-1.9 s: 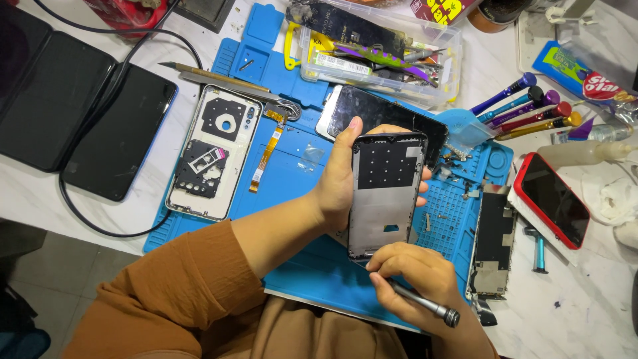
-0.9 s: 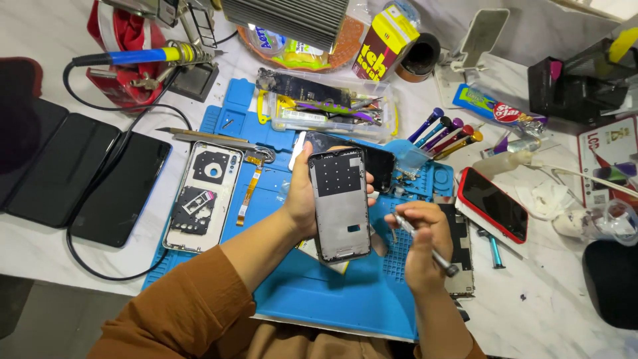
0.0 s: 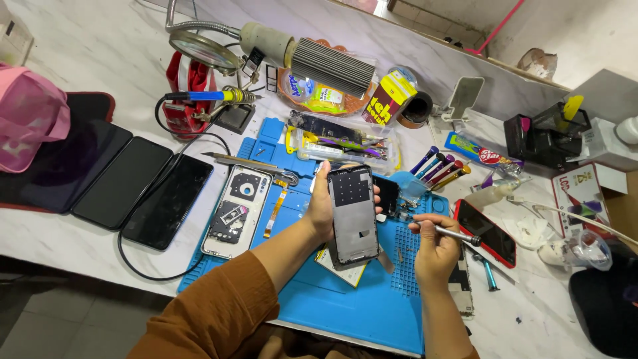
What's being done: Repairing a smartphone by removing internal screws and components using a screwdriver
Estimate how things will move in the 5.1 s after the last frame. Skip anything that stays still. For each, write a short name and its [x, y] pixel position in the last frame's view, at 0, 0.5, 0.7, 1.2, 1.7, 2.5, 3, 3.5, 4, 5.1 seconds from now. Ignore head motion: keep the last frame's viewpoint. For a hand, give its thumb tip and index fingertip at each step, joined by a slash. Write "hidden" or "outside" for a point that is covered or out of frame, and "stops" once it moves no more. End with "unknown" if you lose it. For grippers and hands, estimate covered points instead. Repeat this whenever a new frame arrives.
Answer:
opened smartphone chassis: [354, 214] [358, 214] [357, 211] [352, 205] [360, 209] [371, 204] [377, 202] [392, 199] [396, 205] [382, 229]
silver precision screwdriver: [449, 232] [417, 257] [418, 237] [414, 246] [410, 247] [415, 243] [401, 265] [408, 257] [433, 243] [455, 245]
left hand: [332, 167]/[365, 172] [329, 160]/[380, 185] [326, 158]/[379, 186] [319, 152]/[374, 177] [325, 156]/[377, 166] [368, 185]/[391, 168] [390, 200]/[387, 167] [399, 203]/[386, 162] [369, 178]/[386, 167] [354, 176]/[408, 202]
right hand: [428, 219]/[426, 221] [403, 232]/[397, 227] [409, 213]/[399, 208] [397, 226]/[391, 218] [388, 234]/[382, 217] [395, 226]/[388, 212] [373, 254]/[383, 223] [396, 235]/[399, 209] [408, 229]/[405, 206] [463, 245]/[444, 232]

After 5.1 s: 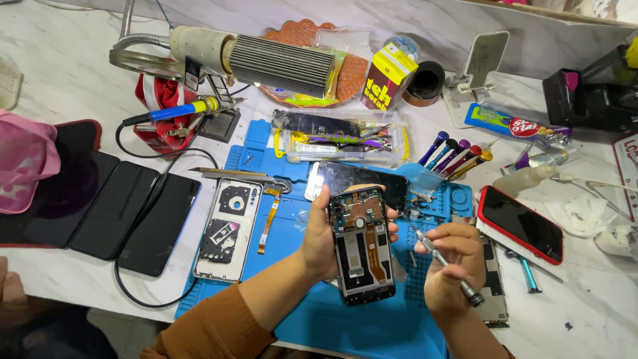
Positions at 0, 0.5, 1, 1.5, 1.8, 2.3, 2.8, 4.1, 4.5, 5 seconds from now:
silver precision screwdriver: [446, 264] [417, 284] [418, 286] [420, 288] [419, 288] [416, 288] [422, 284] [412, 289] [437, 295] [411, 289]
left hand: [324, 186]/[391, 210] [320, 185]/[385, 204] [320, 193]/[371, 191] [317, 192]/[367, 190] [316, 192]/[364, 190] [319, 192]/[367, 191] [319, 192]/[366, 190] [313, 189]/[359, 185] [316, 190]/[364, 190] [340, 201]/[386, 209]
right hand: [452, 268]/[435, 246] [394, 264]/[400, 259] [397, 265]/[397, 260] [398, 266]/[398, 259] [397, 263]/[397, 259] [394, 265]/[393, 261] [398, 258]/[398, 256] [395, 265]/[394, 263] [428, 273]/[416, 256] [387, 254]/[389, 242]

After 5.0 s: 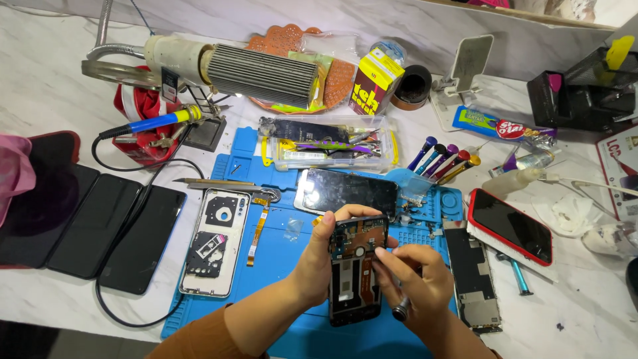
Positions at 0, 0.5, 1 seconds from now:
right hand: [379, 264]/[380, 252] [377, 265]/[375, 256] [381, 270]/[382, 266]

